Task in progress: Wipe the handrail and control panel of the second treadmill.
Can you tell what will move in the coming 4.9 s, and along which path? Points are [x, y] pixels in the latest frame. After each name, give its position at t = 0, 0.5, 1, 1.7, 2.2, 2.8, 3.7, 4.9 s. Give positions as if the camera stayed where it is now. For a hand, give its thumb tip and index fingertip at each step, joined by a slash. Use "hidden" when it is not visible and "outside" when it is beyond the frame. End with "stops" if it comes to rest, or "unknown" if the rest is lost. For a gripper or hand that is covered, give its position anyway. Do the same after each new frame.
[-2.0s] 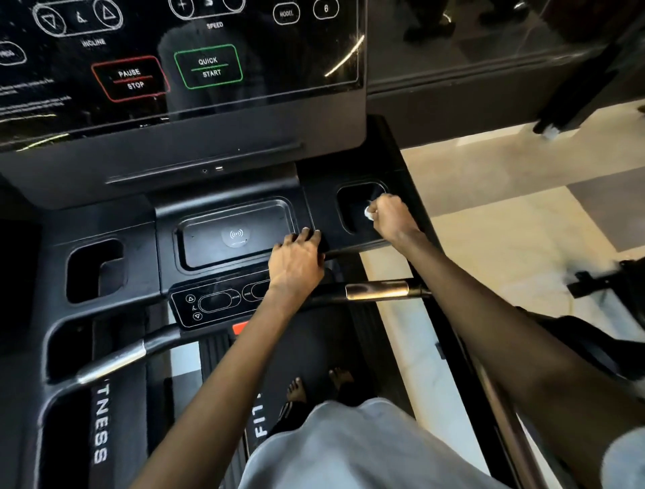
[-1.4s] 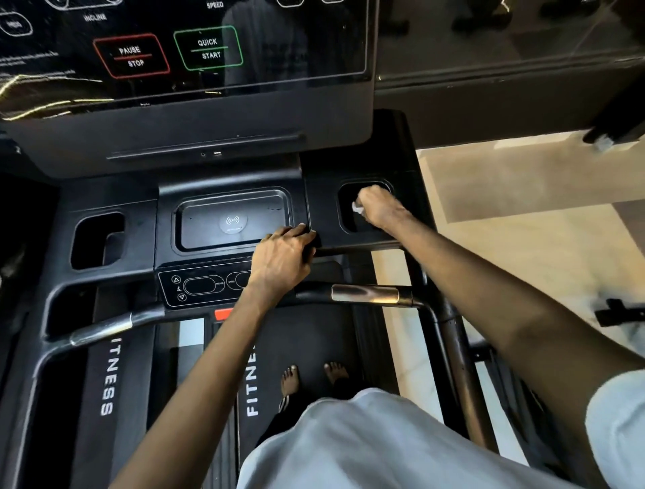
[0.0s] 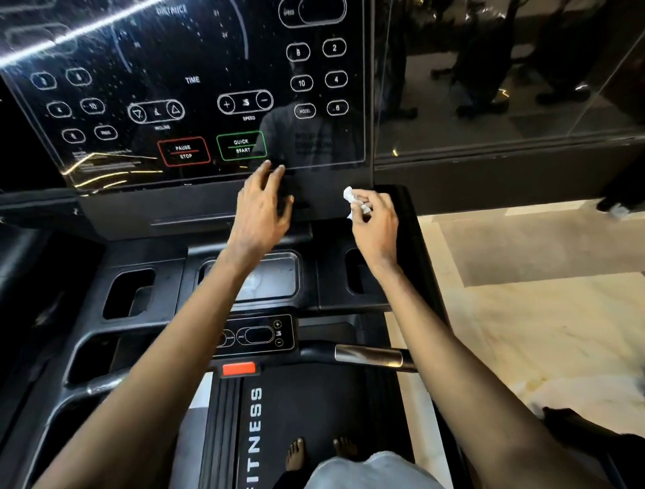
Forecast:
crumpled white wipe: [356, 203] [336, 156] [341, 94] outside outside outside [359, 68] [354, 188]
left hand: [287, 199]/[276, 170] [281, 131]/[282, 98] [252, 35]/outside outside outside outside outside [300, 13]/outside
right hand: [356, 208]/[354, 195] [324, 181]/[335, 154] [301, 118]/[342, 96] outside outside outside [311, 90]/[355, 69] [315, 176]/[357, 187]

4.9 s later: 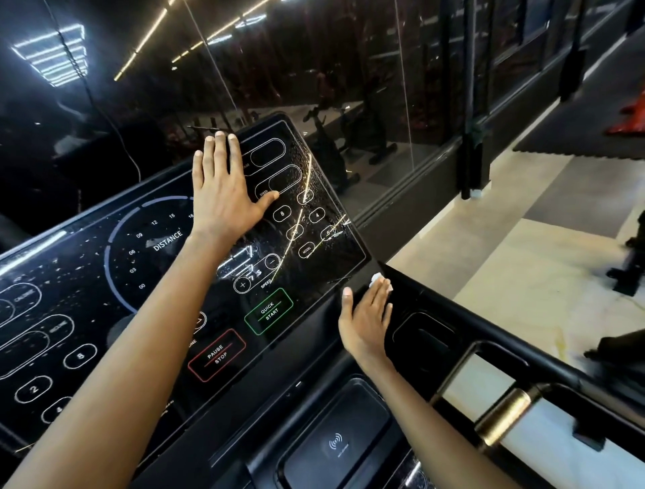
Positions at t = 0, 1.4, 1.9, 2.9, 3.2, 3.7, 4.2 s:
crumpled white wipe: [379, 281] [284, 153] [254, 127] [231, 150] [268, 191] [323, 244] [365, 295]
left hand: [276, 189]/[225, 136] [218, 196]/[192, 144] [217, 196]/[186, 145] [202, 204]/[163, 155] [206, 203]/[163, 155] [214, 204]/[165, 159] [217, 206]/[166, 160]
right hand: [344, 293]/[376, 279] [261, 183]/[283, 147] [228, 166]/[252, 128] [205, 191]/[231, 149] [244, 235]/[271, 196] [291, 272]/[324, 242] [336, 307]/[370, 289]

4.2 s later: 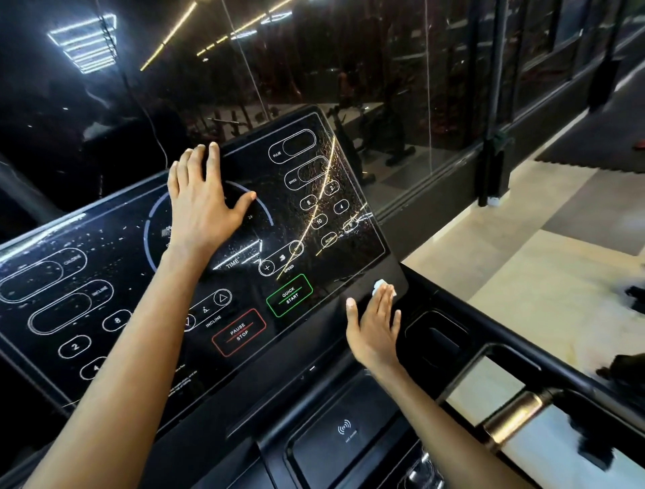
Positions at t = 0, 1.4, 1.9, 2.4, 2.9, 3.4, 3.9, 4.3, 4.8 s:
crumpled white wipe: [383, 288] [341, 329] [330, 311] [302, 229] [249, 145] [222, 154] [257, 219] [312, 268] [356, 297]
left hand: [249, 191]/[206, 143] [222, 291]/[198, 255] [205, 275]/[174, 234] [180, 230]/[138, 183] [174, 231]/[137, 180] [164, 231]/[114, 180] [186, 232]/[132, 183] [192, 228]/[136, 181] [192, 228]/[135, 181]
right hand: [354, 298]/[387, 283] [342, 346]/[339, 327] [315, 337]/[329, 306] [271, 248]/[303, 220] [259, 163]/[257, 138] [191, 203]/[217, 159] [237, 260]/[260, 218] [286, 304]/[316, 269] [318, 323]/[353, 300]

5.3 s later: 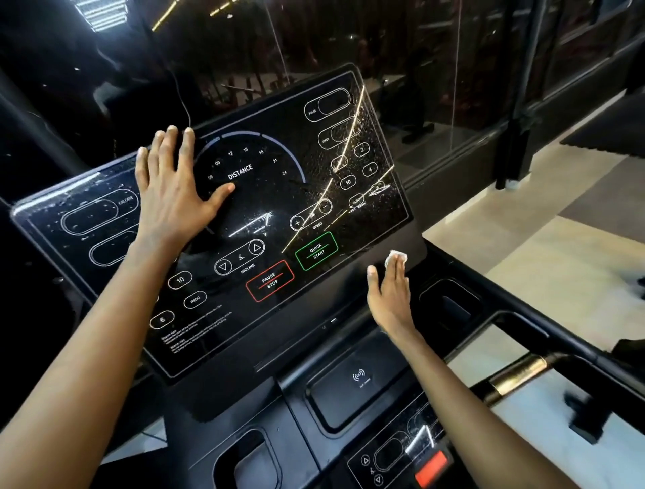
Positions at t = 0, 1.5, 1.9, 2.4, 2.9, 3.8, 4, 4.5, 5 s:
crumpled white wipe: [396, 258] [207, 129] [273, 128] [177, 152] [138, 158] [314, 255] [316, 288] [305, 275] [232, 154]
left hand: [227, 181]/[179, 128] [148, 208]/[95, 160] [147, 209]/[94, 161] [129, 218]/[69, 173] [117, 228]/[54, 183] [153, 217]/[87, 170] [155, 222]/[92, 175] [148, 230]/[88, 184] [132, 260]/[64, 230]
right hand: [371, 270]/[392, 255] [200, 170]/[225, 127] [245, 159]/[287, 134] [165, 211]/[181, 157] [140, 211]/[147, 159] [276, 282]/[316, 255] [274, 313]/[318, 286] [265, 302]/[303, 270] [196, 197]/[233, 158]

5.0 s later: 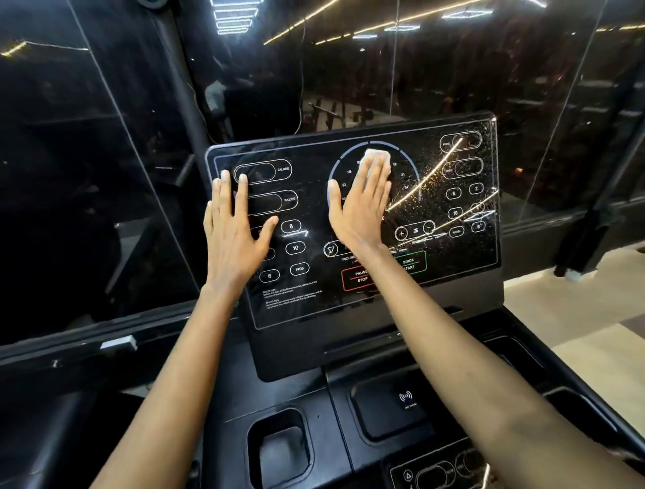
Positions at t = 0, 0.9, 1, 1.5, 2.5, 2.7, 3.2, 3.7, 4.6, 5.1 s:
crumpled white wipe: [377, 158] [324, 138] [306, 139] [234, 156] [255, 230] [269, 258] [259, 201] [258, 283] [322, 324] [305, 227]
left hand: [271, 217]/[236, 177] [258, 247]/[214, 216] [258, 249]/[215, 219] [256, 279]/[225, 253] [260, 334]/[244, 318] [260, 339]/[243, 324] [258, 340]/[242, 326] [262, 359]/[249, 341] [273, 329]/[243, 323] [266, 301]/[228, 296]
right hand: [335, 184]/[372, 162] [292, 181]/[320, 142] [281, 187]/[304, 143] [236, 211]/[233, 162] [280, 254]/[251, 233] [289, 258]/[264, 251] [276, 202]/[261, 199] [279, 288]/[259, 288] [334, 320]/[326, 330] [321, 249]/[301, 226]

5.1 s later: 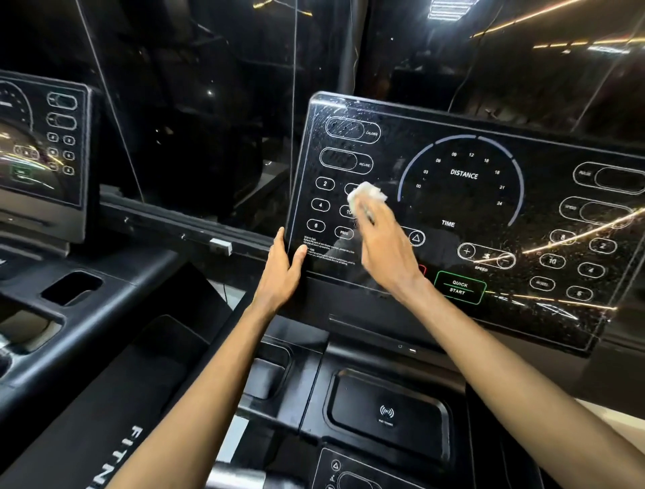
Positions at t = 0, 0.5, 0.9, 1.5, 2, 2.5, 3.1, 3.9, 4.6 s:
crumpled white wipe: [365, 196] [373, 141] [407, 131] [365, 278] [337, 307] [363, 317] [375, 344] [307, 322] [434, 365]
left hand: [303, 246]/[280, 228] [306, 241]/[284, 223] [306, 243]/[288, 223] [292, 261]/[290, 243] [284, 274]/[284, 257] [284, 283]/[285, 275] [283, 287]/[283, 274] [278, 296]/[278, 277] [280, 297]/[279, 279]
right hand: [370, 223]/[361, 193] [349, 187]/[371, 149] [374, 175]/[402, 141] [356, 309]/[361, 278] [335, 319]/[331, 309] [367, 319]/[364, 322] [381, 352]/[379, 346] [309, 325]/[309, 319] [427, 360]/[441, 362]

